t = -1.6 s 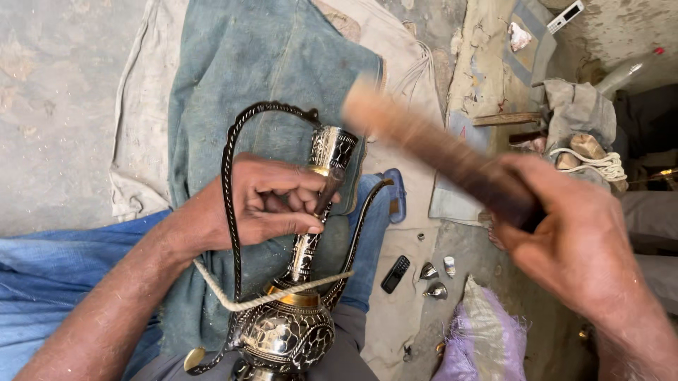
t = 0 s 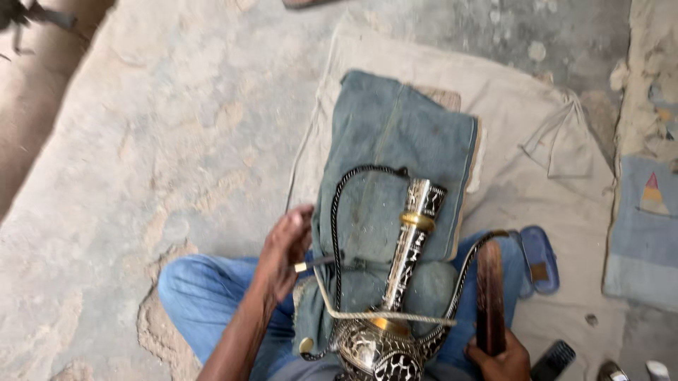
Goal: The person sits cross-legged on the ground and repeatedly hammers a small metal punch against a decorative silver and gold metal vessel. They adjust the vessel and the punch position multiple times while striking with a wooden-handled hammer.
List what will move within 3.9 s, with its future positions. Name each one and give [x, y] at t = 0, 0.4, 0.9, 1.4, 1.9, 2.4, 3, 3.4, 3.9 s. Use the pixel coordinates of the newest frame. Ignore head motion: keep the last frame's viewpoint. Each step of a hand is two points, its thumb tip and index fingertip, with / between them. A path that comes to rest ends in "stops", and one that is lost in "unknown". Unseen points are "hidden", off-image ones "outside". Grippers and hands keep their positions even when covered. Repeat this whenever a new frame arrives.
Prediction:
wooden hammer stick: [489, 296] [487, 289] [485, 281] [482, 272] [600, 350] [620, 326] [559, 330] [548, 339] [642, 353]
small metal punch: [316, 262] [316, 275] [278, 274] [359, 265] [434, 266] [455, 285] [450, 285] [446, 287] [446, 290]
left hand: [297, 217]/[309, 205] [309, 289]/[318, 267] [272, 294]/[280, 275] [363, 293]/[362, 274] [422, 286]/[443, 252] [433, 299]/[462, 271] [437, 303]/[470, 275] [429, 300]/[466, 278] [428, 300]/[466, 283]

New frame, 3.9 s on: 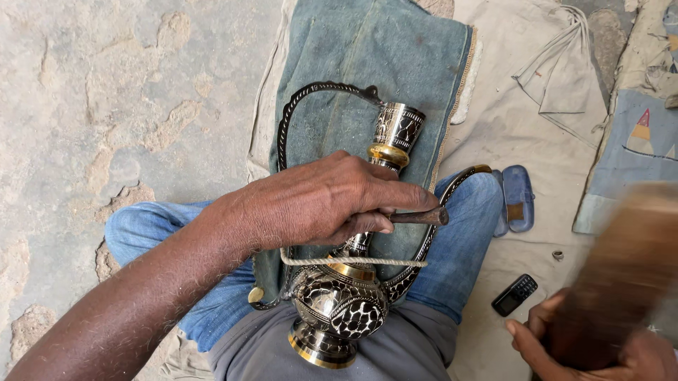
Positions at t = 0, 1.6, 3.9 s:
wooden hammer stick: [614, 280] [556, 149] hidden
small metal punch: [416, 217] [371, 161] [329, 172]
left hand: [394, 229]/[440, 207] [372, 196]/[376, 150] [340, 229]/[326, 209]
right hand: [523, 340]/[546, 300] [593, 205]/[591, 161] unknown

